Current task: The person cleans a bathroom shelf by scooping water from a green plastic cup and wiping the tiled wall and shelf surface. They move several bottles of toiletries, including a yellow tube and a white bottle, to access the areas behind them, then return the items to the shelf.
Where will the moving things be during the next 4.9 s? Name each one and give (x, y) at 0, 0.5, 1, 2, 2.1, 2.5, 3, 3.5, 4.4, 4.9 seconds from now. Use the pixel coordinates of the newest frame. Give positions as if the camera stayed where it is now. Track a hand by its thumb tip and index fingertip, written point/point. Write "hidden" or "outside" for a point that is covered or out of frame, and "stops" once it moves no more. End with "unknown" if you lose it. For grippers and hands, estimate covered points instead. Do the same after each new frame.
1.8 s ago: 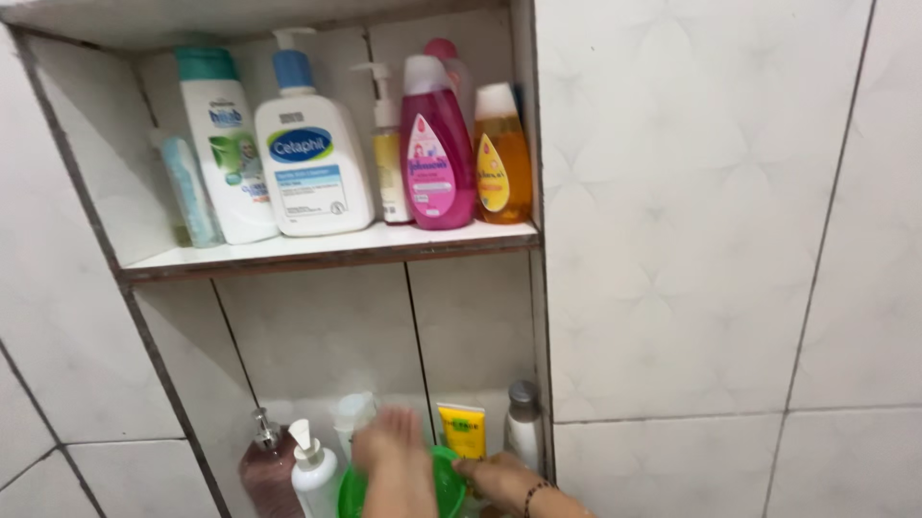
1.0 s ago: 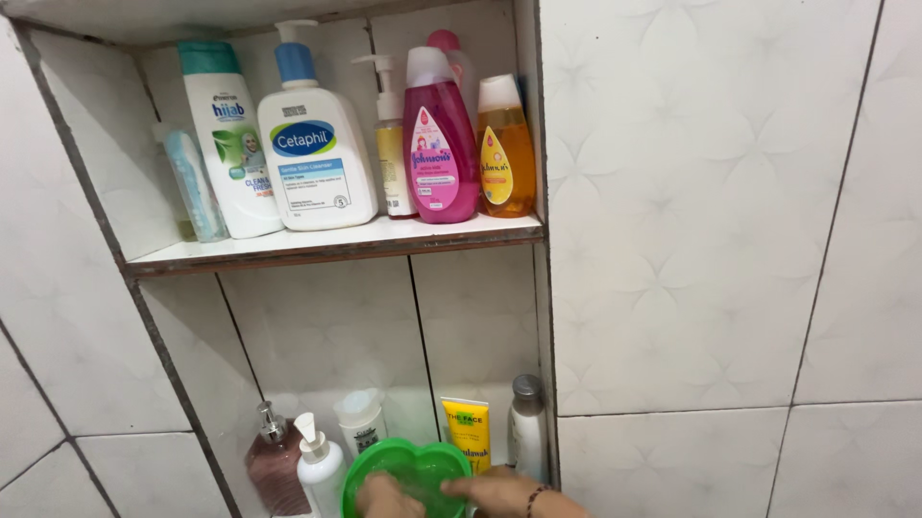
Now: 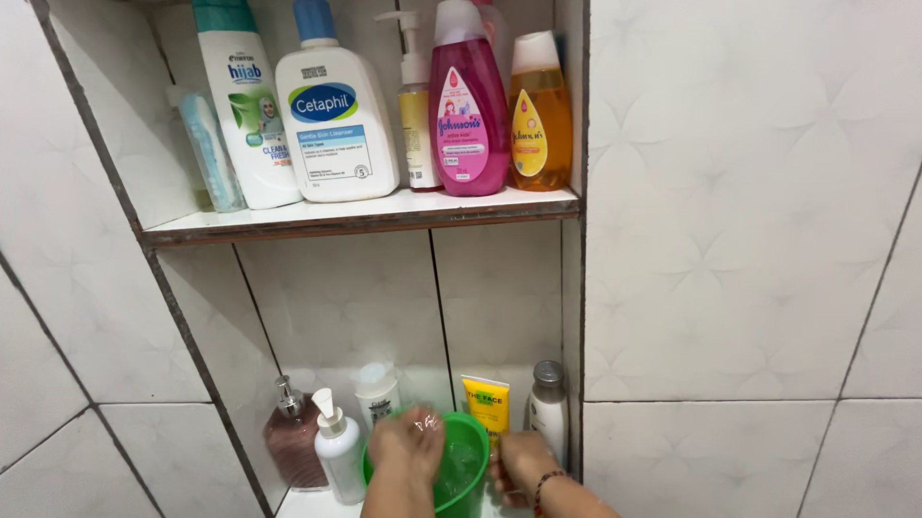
yellow tube: (487, 410) (487, 410) (487, 410) (487, 410) (503, 409) (501, 406) (495, 416) (496, 393) (493, 389) (498, 403)
left hand: (402, 409)/(420, 411) (450, 439)/(444, 432) (501, 369)/(516, 386) (485, 381)/(495, 359) (491, 404)/(490, 380) (489, 382)/(493, 363) (444, 411)/(432, 416) (437, 467)/(429, 465) (404, 406)/(417, 393) (523, 341)/(537, 347)
right hand: (501, 436)/(494, 456) (496, 444)/(500, 456) (480, 445)/(474, 465) (485, 426)/(488, 436) (488, 429)/(495, 445) (492, 433)/(501, 410) (486, 423)/(502, 407) (486, 410)/(496, 386) (475, 418)/(488, 390) (460, 424)/(481, 399)

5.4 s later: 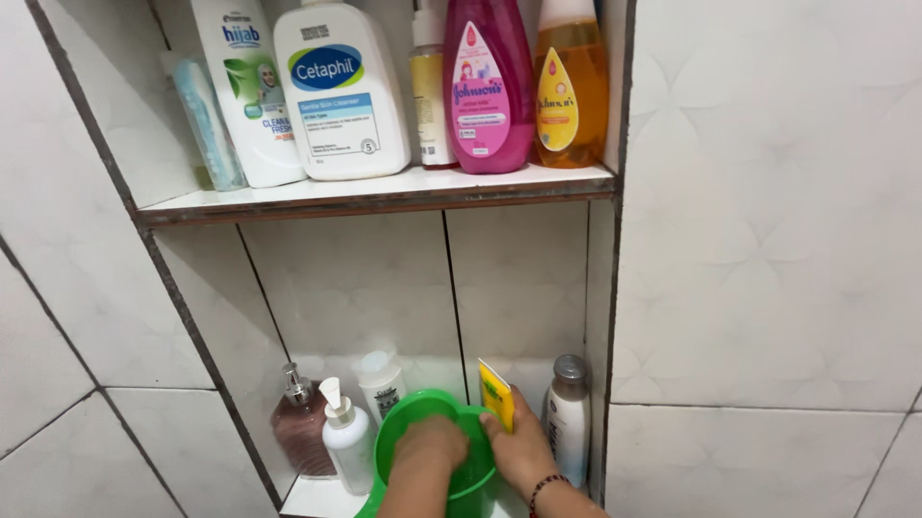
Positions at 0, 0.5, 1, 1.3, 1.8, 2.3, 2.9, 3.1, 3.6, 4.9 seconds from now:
yellow tube: (497, 399) (497, 402) (506, 398) (502, 401) (503, 415) (514, 412) (496, 412) stops
white Lervia bottle with gray cap: (569, 420) (569, 420) (569, 420) (569, 420) (569, 420) (569, 420) (569, 420) (569, 420) (569, 420) (542, 419)
left hand: (456, 435)/(445, 437) (459, 375)/(469, 388) (470, 349)/(473, 377) (444, 462)/(437, 455) (436, 376)/(442, 383) (521, 332)/(525, 340) (443, 516)/(437, 501) (448, 510)/(439, 498) (457, 484)/(448, 476) (393, 436)/(410, 420)
right hand: (485, 415)/(507, 383) (485, 420)/(500, 387) (491, 405)/(495, 395) (489, 421)/(495, 398) (495, 466)/(505, 410) (499, 453)/(514, 416) (499, 469)/(505, 429) (503, 478)/(510, 423) (533, 488)/(552, 446) (525, 456)/(555, 422)

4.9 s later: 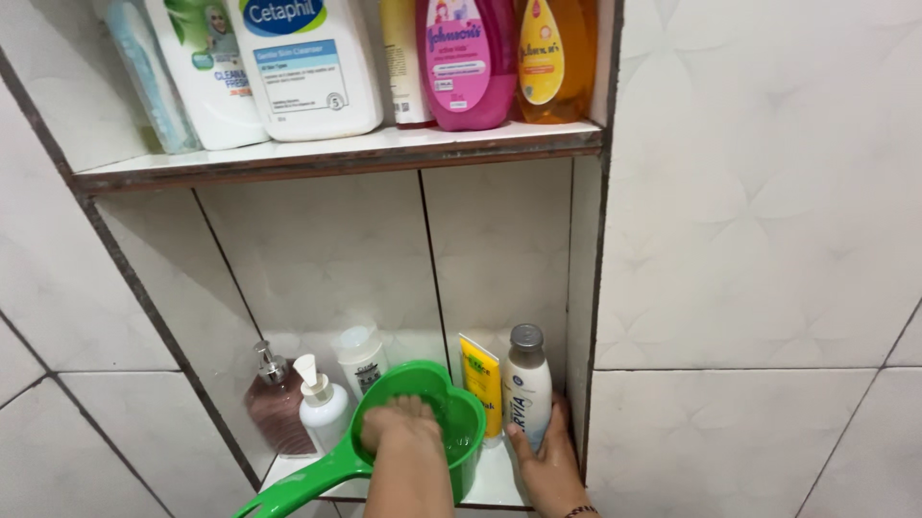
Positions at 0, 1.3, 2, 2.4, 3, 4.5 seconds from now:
left hand: (374, 412)/(392, 395) (439, 413)/(446, 421) (523, 279)/(527, 291) (439, 421)/(434, 433) (448, 299)/(462, 308) (452, 425)/(447, 421)
right hand: (510, 425)/(540, 390) (501, 442)/(553, 384) (511, 399)/(537, 369) (503, 433)/(532, 391) (511, 418)/(543, 387) (509, 453)/(558, 388)

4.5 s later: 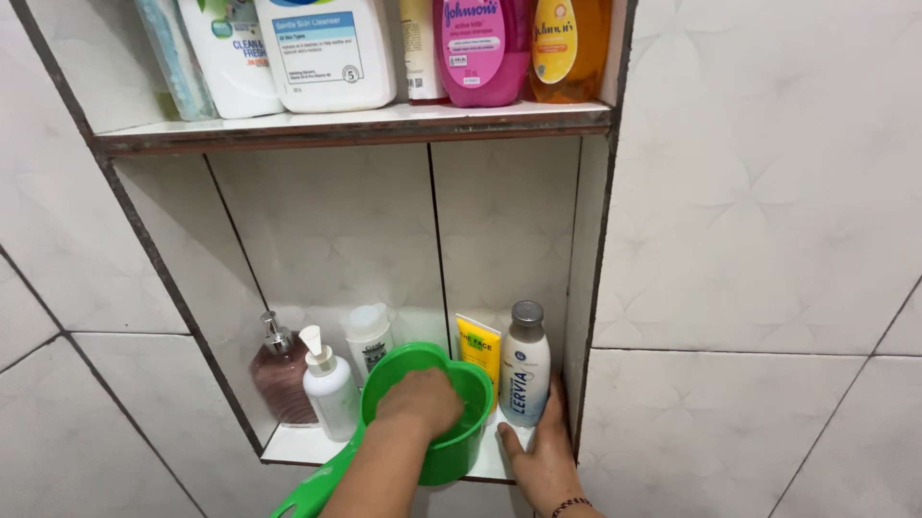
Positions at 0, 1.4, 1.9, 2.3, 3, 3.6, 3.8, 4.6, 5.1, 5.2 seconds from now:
white Lervia bottle with gray cap: (524, 366) (516, 390) stops
green plastic water scoop: (428, 411) (428, 411) (428, 411) (428, 411) (428, 411) (428, 411) (428, 411) (428, 411) (428, 411) (407, 433)
left hand: (447, 400)/(441, 396) (434, 407)/(435, 413) (509, 250)/(525, 262) (540, 230)/(524, 271) (431, 427)/(421, 443) (468, 275)/(487, 286) (520, 272)/(531, 288) (423, 447)/(417, 443) (428, 379)/(427, 386) (412, 350)/(411, 352)
right hand: (501, 429)/(551, 369) (430, 461)/(453, 419) (480, 347)/(474, 358) (496, 309)/(488, 316) (420, 460)/(445, 383) (486, 365)/(471, 350) (502, 358)/(482, 352) (422, 478)/(441, 388) (395, 471)/(450, 376) (394, 465)/(453, 373)

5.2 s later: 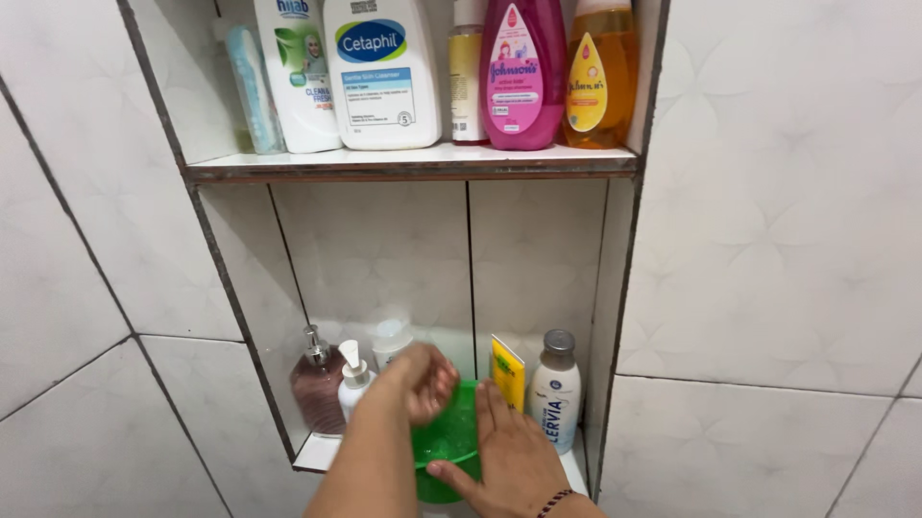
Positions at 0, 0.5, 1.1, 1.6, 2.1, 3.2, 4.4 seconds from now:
white Clear shampoo bottle: (392, 345) (396, 349) (391, 340) (486, 357) (546, 415) (538, 422) (539, 420)
green plastic water scoop: (444, 437) (429, 420) (428, 424) (443, 420) stops
left hand: (446, 363)/(445, 365) (384, 320)/(384, 313) (393, 318)/(387, 291) (499, 289)/(457, 275) (465, 425)/(453, 420) (457, 400)/(441, 387) (542, 320)/(546, 347)
right hand: (431, 466)/(486, 386) (427, 461)/(485, 406) (425, 462)/(476, 399) (456, 412)/(523, 343) (522, 422)/(541, 394) (519, 396)/(541, 351) (516, 399)/(537, 376)

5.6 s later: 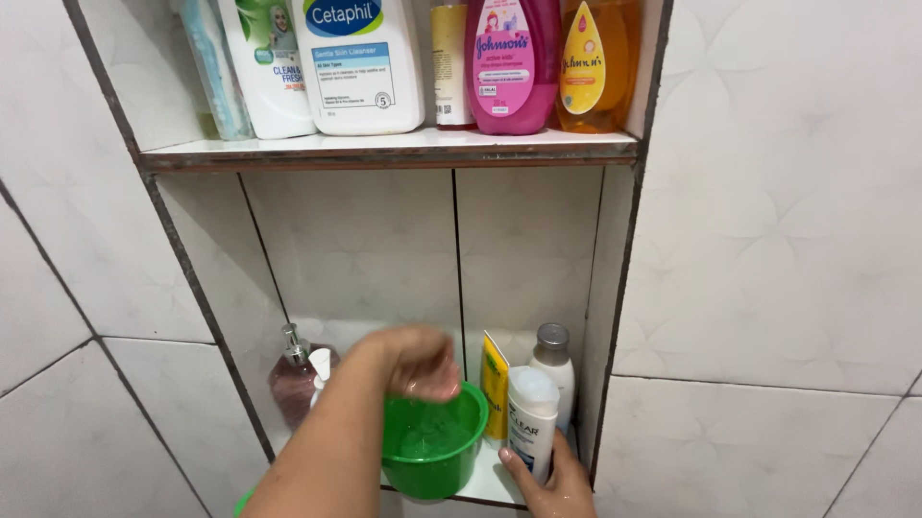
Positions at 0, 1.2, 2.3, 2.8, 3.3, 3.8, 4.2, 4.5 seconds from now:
left hand: (449, 353)/(451, 369) (428, 408)/(423, 414) (438, 431)/(431, 433) (476, 358)/(478, 370) (534, 309)/(544, 333) (506, 314)/(505, 335) (448, 433)/(446, 431) (452, 452)/(450, 452)
right hand: (504, 453)/(530, 420) (510, 481)/(527, 419) (506, 476)/(522, 412) (516, 475)/(538, 410) (513, 476)/(532, 409) (510, 473)/(533, 413) stops

